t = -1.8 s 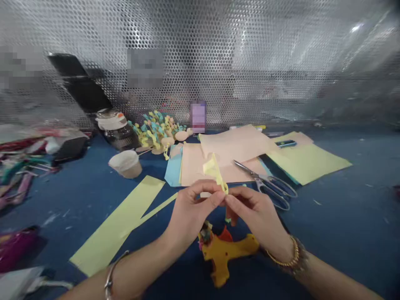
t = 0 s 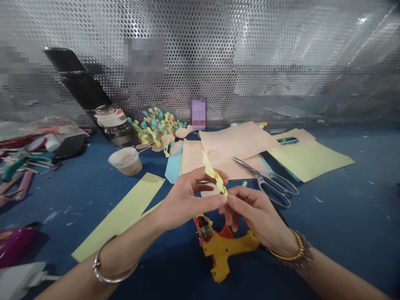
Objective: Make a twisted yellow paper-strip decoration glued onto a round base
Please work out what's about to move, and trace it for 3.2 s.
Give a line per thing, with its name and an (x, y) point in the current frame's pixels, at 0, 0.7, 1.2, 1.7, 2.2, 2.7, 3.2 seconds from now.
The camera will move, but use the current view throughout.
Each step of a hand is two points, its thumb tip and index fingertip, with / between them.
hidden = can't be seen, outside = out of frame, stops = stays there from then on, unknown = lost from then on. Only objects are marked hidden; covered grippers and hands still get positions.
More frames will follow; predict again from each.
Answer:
left hand: (225, 197)/(228, 180) (224, 196)/(222, 187) (223, 190)/(217, 182) (222, 190)/(218, 181) (223, 191)/(219, 178) (222, 189)/(219, 178) (224, 190)/(220, 183)
right hand: (227, 199)/(223, 210) (226, 197)/(227, 212) (227, 199)/(227, 195) stops

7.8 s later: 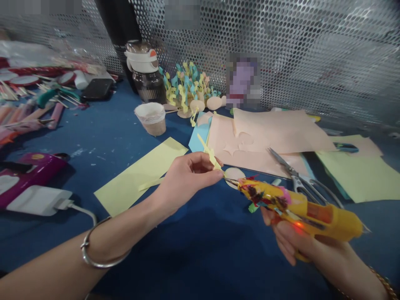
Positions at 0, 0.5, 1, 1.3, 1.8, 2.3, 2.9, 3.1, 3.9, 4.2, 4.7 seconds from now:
twisted yellow paper strip: (211, 155) (210, 153) (258, 179) (256, 175) (249, 175) (247, 175) (247, 174) (246, 175) (243, 176) (241, 176) (237, 172)
yellow hot glue gun: (301, 213) (342, 225) (395, 239) stops
left hand: (225, 172)/(216, 172) (225, 169)/(220, 166) (275, 207)/(269, 201) (277, 205)/(267, 196) (263, 199)/(259, 194) (261, 198)/(258, 194) (261, 198)/(260, 194) (259, 199)/(260, 195) (251, 198)/(246, 196) (251, 195)/(244, 194) (247, 187)/(239, 187)

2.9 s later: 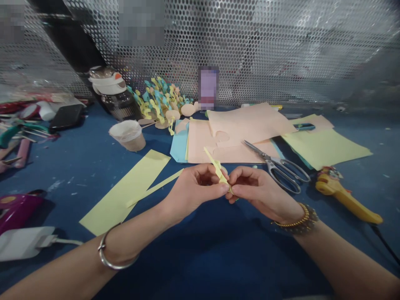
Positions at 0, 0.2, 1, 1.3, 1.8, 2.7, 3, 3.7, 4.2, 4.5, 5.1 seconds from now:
twisted yellow paper strip: (217, 168) (218, 169) (217, 171) (216, 171) (212, 169) (200, 158) (197, 157) (198, 157) (202, 160) (206, 163) (209, 165)
peach paper sheet with cutouts: (248, 123) (248, 123) (248, 123) (248, 123) (248, 123) (215, 128) (226, 125) (223, 135) stops
metal scissors: (275, 164) (275, 164) (275, 164) (275, 164) (275, 164) (275, 164) (275, 164) (267, 134) (257, 140) stops
left hand: (231, 186)/(230, 182) (231, 187)/(230, 183) (227, 188)/(222, 187) (226, 186)/(221, 186) (223, 180)/(216, 181) (210, 167)/(204, 171) (211, 167)/(203, 172) (211, 167)/(203, 172) (214, 169)/(207, 173) (217, 173)/(209, 176) (219, 176)/(210, 179)
right hand: (230, 190)/(232, 186) (229, 191)/(232, 186) (229, 193)/(230, 190) (230, 188)/(232, 188) (230, 178)/(229, 183) (228, 132)/(227, 104) (254, 114)/(260, 100) (255, 129)/(258, 132) (225, 168)/(225, 171) (220, 176)/(221, 180) (222, 180)/(221, 184)

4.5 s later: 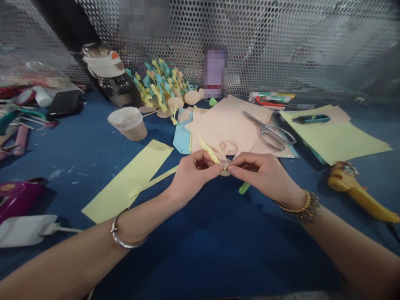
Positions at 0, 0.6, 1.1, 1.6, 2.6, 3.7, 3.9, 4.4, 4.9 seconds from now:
twisted yellow paper strip: (212, 154) (215, 156) (215, 156) (215, 157) (221, 153) (221, 153) (222, 154) (224, 153) (227, 155)
left hand: (224, 166)/(215, 168) (225, 168)/(216, 172) (225, 170)/(217, 172) (226, 169)/(216, 173) (225, 175)/(224, 169) (228, 165)/(222, 166) (226, 164)/(221, 167) (230, 171)/(226, 169) (227, 165)/(227, 165)
right hand: (228, 168)/(228, 173) (228, 173)/(228, 177) (230, 174)/(228, 178) (231, 171)/(230, 176) (229, 173)/(229, 177) (229, 176)/(228, 178) stops

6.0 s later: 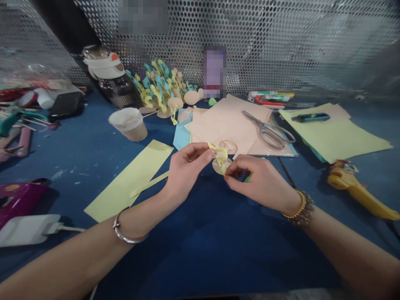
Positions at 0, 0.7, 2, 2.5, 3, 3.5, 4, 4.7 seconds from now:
twisted yellow paper strip: (219, 157) (219, 157) (225, 150) (223, 152) (224, 149) stops
left hand: (215, 152)/(212, 151) (212, 149)/(215, 144) (223, 166)/(222, 150) (221, 160)/(221, 149) (220, 157)/(221, 147) (226, 164)/(227, 163) (228, 171)/(223, 160) (227, 166)/(225, 161)
right hand: (230, 178)/(229, 180) (227, 176)/(226, 179) (227, 170)/(228, 175) (226, 174)/(226, 177) (227, 171)/(227, 174) (230, 165)/(229, 175) (228, 170)/(226, 173) (229, 170)/(228, 175)

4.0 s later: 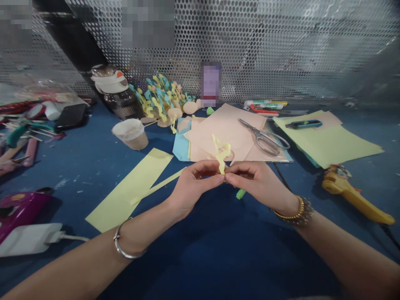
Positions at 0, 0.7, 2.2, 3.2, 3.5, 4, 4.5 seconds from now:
twisted yellow paper strip: (221, 155) (221, 155) (252, 152) stops
wide yellow paper rectangle: (130, 189) (130, 189) (130, 189) (204, 191) (201, 212) (201, 204) (203, 200)
green marker pen: (241, 193) (241, 193) (241, 193) (241, 193) (251, 183) (262, 170) (262, 170)
left hand: (224, 178)/(220, 167) (223, 173)/(221, 168) (189, 238)/(195, 204) (201, 180)/(187, 185) (214, 191)/(214, 182) (185, 196)/(184, 191) (198, 233)/(205, 213)
right hand: (225, 177)/(223, 180) (225, 177)/(225, 182) (263, 145)/(264, 154) (246, 189)/(240, 185) (248, 185)/(244, 185) (239, 196)/(232, 195) (228, 215)/(223, 212)

